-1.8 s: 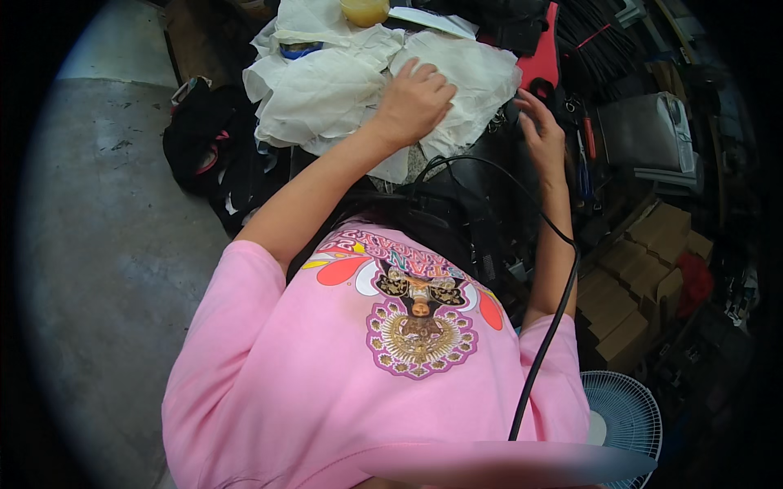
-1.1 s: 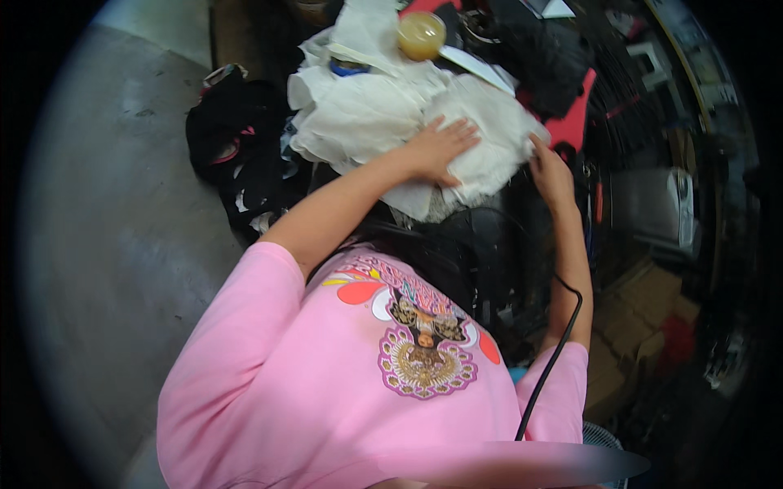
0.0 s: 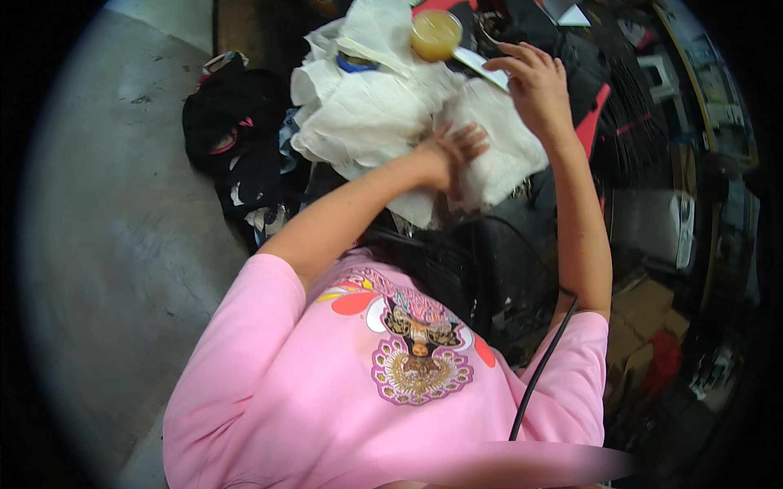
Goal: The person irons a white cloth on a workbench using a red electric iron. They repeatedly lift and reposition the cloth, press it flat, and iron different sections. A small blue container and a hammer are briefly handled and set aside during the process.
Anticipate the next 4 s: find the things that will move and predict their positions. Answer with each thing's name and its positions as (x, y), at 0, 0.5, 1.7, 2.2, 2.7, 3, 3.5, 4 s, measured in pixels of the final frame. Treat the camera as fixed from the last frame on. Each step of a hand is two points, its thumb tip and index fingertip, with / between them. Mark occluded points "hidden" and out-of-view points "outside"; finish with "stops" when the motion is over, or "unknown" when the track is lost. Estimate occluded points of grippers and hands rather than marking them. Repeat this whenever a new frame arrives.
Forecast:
left hand: (456, 201)/(485, 144) (513, 156)/(527, 130) (504, 144)/(515, 129) stops
right hand: (511, 76)/(489, 61) (545, 173)/(550, 149) (520, 154)/(521, 140) (498, 173)/(499, 154) (472, 194)/(472, 171) (473, 214)/(472, 195) (483, 203)/(485, 183) (489, 193)/(495, 172)

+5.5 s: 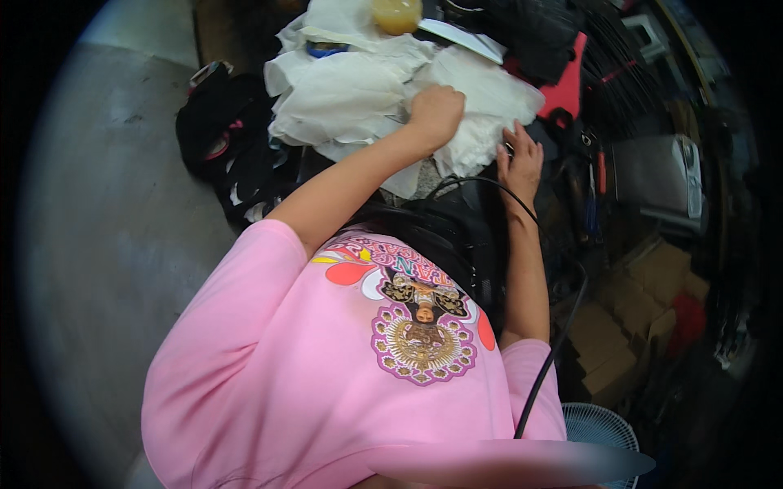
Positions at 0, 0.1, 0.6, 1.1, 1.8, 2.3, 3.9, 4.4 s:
white cloth piece: (477, 108) (479, 107) (462, 102) (378, 84) (382, 86) (370, 82) (366, 87) (368, 78)
left hand: (463, 117)/(452, 106) (469, 120)/(459, 111) (440, 108)/(451, 90) (319, 83)/(333, 55) (316, 83)/(315, 66) (321, 80)/(324, 60) (382, 108)/(378, 87) (352, 105)/(345, 68)
right hand: (500, 147)/(517, 120) (502, 145)/(519, 118) (505, 145)/(521, 119) (504, 145)/(521, 117) (526, 127)/(546, 104) (483, 101)/(452, 87) (469, 83)/(451, 65) (456, 101)/(439, 86)

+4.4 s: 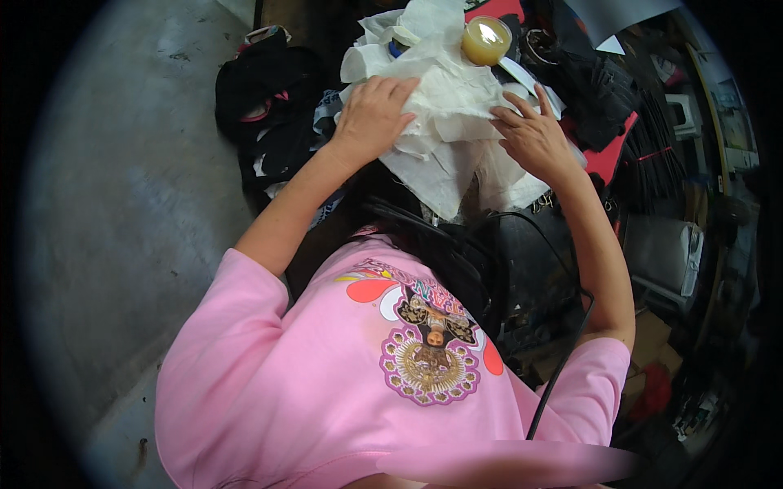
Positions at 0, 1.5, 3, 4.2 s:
white cloth piece: (434, 95) (409, 104) stops
left hand: (411, 116)/(416, 79) (501, 139)/(511, 134) (483, 186)/(506, 161) (473, 177)/(499, 154)
right hand: (505, 141)/(494, 122) (545, 197)/(543, 184) (518, 47)/(494, 30) (532, 174)/(553, 158)

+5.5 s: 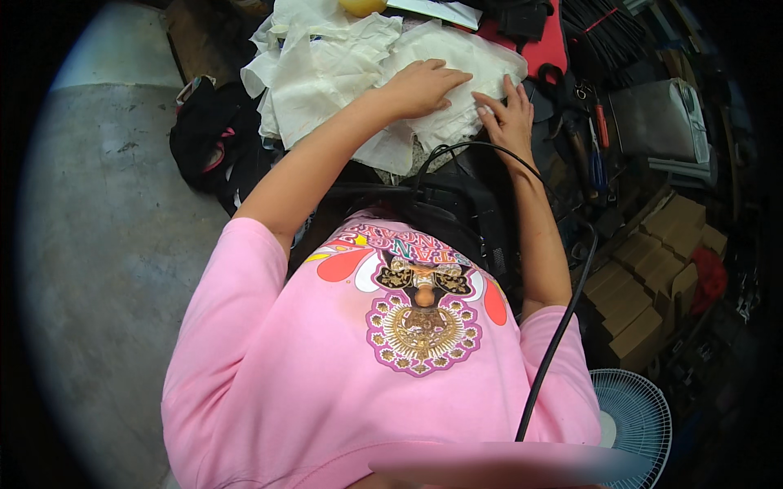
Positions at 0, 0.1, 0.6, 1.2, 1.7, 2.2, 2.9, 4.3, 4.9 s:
white cloth piece: (453, 83) (456, 83) (465, 77) stops
left hand: (448, 102)/(468, 79) (453, 106)/(472, 72) (465, 94)/(476, 66) (460, 91)/(476, 67) (459, 87)/(475, 66) (461, 87)/(475, 67) (448, 89)/(469, 70) (449, 88)/(469, 68) (464, 86)/(469, 60)
right hand: (479, 111)/(477, 93) (487, 102)/(486, 85) (478, 100)/(489, 78) (485, 114)/(488, 95) (470, 129)/(472, 110) (461, 153)/(458, 137) (495, 105)/(498, 88) (477, 116)/(482, 98) (469, 144)/(470, 127)

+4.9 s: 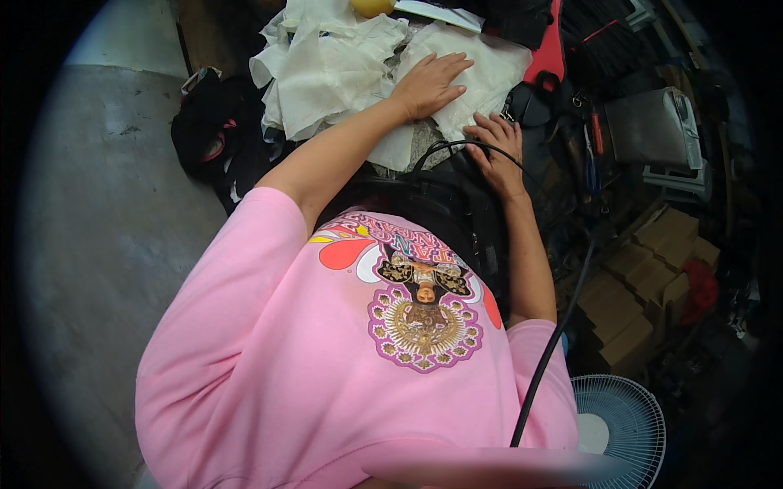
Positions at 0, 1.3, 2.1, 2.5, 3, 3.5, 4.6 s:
white cloth piece: (465, 81) (462, 80) (325, 23) (328, 52) (328, 65) (319, 63) (336, 65)
blue-handled scissors: (590, 167) (590, 167) (590, 167) (590, 167) (590, 167) (589, 161) (433, 89)
left hand: (464, 90)/(470, 65) (440, 79)/(452, 56) (290, 41)/(306, 1) (284, 64)/(280, 27) (286, 82)/(282, 52) (282, 76)/(272, 48) (299, 83)/(282, 53)
right hand: (467, 146)/(468, 129) (470, 115)/(480, 95) (468, 118)/(480, 94) (488, 127)/(515, 97) (505, 139)/(532, 113) (590, 175)/(607, 158) (468, 109)/(428, 52)

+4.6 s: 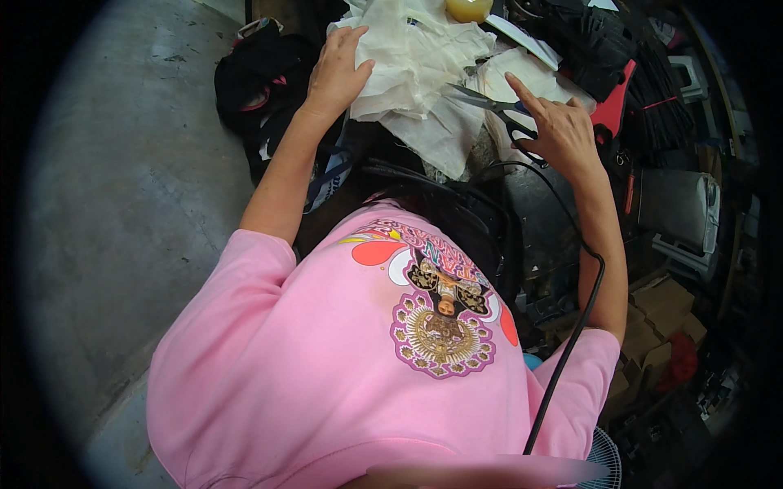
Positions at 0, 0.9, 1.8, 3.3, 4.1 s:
blue-handled scissors: (502, 110) (595, 171) (628, 215) stops
left hand: (371, 62)/(364, 27) (366, 48)/(366, 17) (485, 153)/(510, 134) (503, 136)/(529, 132) (503, 127)/(528, 124)
right hand: (526, 139)/(509, 75) (582, 175)/(612, 140) (621, 217)/(641, 205) (509, 3)/outside (567, 99)/(561, 73)

